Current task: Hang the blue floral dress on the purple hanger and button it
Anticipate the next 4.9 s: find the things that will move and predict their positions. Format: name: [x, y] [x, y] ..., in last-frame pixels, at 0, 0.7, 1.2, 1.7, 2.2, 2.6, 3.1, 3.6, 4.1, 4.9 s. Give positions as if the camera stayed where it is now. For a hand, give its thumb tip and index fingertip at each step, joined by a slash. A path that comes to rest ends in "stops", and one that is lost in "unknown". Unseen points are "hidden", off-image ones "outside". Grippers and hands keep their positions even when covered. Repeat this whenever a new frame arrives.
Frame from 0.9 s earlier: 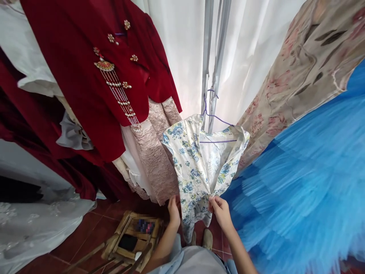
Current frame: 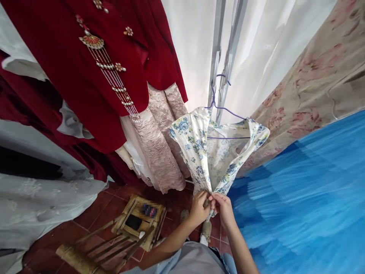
white dress with blue floral print: [202, 164] [202, 158] [212, 161] [217, 162] [204, 156] [196, 153] [197, 158] [202, 172] [192, 208] [180, 151]
left hand: [211, 202]/[211, 204] [197, 201]/[193, 202] [201, 170]/[204, 171] [220, 130]/[217, 135] [222, 127]/[222, 131] [217, 112]/[217, 116] [166, 98]/[167, 105] [190, 170]/[193, 178] [178, 196]/[174, 194] [147, 115]/[148, 116]
right hand: [212, 193]/[210, 200] [206, 129]/[203, 135] [212, 126]/[208, 134] [214, 134]/[211, 146] [212, 136]/[209, 146] [205, 159]/[202, 165] [192, 183]/[190, 192] [177, 193]/[179, 188] [218, 203]/[224, 199] [224, 132]/[226, 127]

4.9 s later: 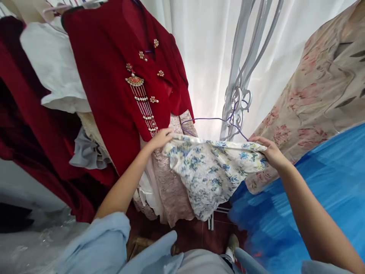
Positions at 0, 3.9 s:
white dress with blue floral print: [210, 171] [224, 190]
right hand: [251, 148]/[248, 143] [217, 220]/[217, 223]

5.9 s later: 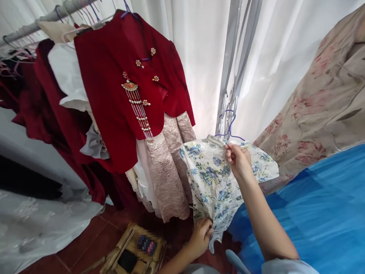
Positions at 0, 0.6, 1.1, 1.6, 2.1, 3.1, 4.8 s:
white dress with blue floral print: [220, 181] [208, 174] [215, 172] [215, 183] [195, 209] [217, 196] hidden
left hand: [212, 229]/[213, 231] [230, 149]/[228, 153] [217, 132]/[219, 134] [187, 137]/[188, 145] [200, 202]/[205, 199] [173, 163]/[174, 164] unknown
right hand: [228, 145]/[226, 150] [221, 151]/[222, 161] [208, 190]/[210, 201] [192, 180]/[202, 167] [203, 201]/[206, 204] [238, 168]/[238, 157] [240, 231]/[233, 223]

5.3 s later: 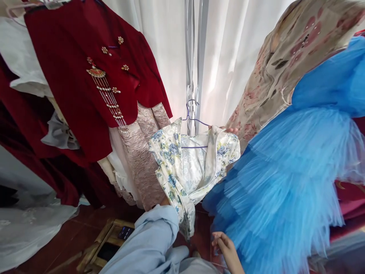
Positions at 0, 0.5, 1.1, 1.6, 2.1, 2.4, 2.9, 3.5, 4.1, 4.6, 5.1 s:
white dress with blue floral print: hidden [196, 171] [190, 167] [184, 162] [187, 162] [190, 164] [185, 164] [176, 159] [185, 155] [187, 168] [189, 199]
right hand: [215, 233]/[212, 237] [193, 191]/[193, 189] [187, 180]/[190, 183] [182, 184]/[182, 193] [178, 187]/[182, 198] [185, 179]/[186, 187] [186, 122]/[185, 127] [182, 129]/[185, 138] [182, 175]/[184, 182] [158, 179]/[162, 170] [212, 171]/[215, 177]

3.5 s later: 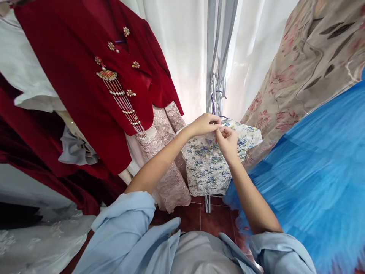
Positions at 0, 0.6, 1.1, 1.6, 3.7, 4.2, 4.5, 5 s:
white dress with blue floral print: [212, 161] [213, 154] [217, 168] [233, 203] [209, 201] [208, 178] [208, 173] [208, 164]
purple wire hanger: [217, 116] [217, 116] [217, 116] [217, 116] hidden hidden hidden [217, 126]
left hand: [220, 126]/[218, 131] [197, 111]/[194, 118] [192, 147]/[193, 155] [209, 197]/[209, 196] unknown
right hand: [215, 127]/[219, 137] [210, 175]/[213, 182] [188, 184]/[188, 173] [255, 170]/[258, 176] [210, 157]/[208, 152] [222, 208]/[220, 213] [216, 205]/[215, 201] [201, 202]/[197, 199]

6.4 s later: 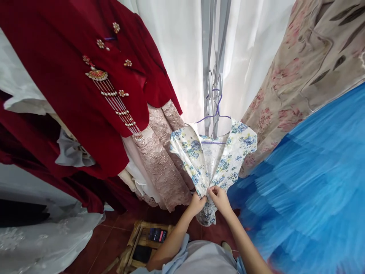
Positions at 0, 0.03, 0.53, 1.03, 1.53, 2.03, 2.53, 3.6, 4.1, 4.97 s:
white dress with blue floral print: [210, 167] [210, 167] [208, 164] [210, 162] [205, 164] [210, 160] [211, 161] [204, 183] [237, 223] [220, 204]
purple wire hanger: [214, 128] [214, 128] [214, 128] [214, 128] [214, 128] [214, 128] [214, 128] [214, 128] [214, 128] [222, 131]
left hand: [206, 197]/[207, 189] [206, 196]/[207, 189] [207, 192]/[205, 188] [209, 194]/[209, 190] [178, 159]/[175, 152] [223, 138]/[220, 142] [228, 120]/[226, 125] unknown
right hand: [207, 189]/[210, 195] [206, 189]/[209, 196] [210, 137]/[209, 143] [214, 112]/[215, 120] [213, 133]/[210, 139] [218, 144]/[217, 155] [215, 150]/[212, 155] [198, 189]/[200, 178] [241, 203]/[246, 211] [265, 226]/[258, 218]

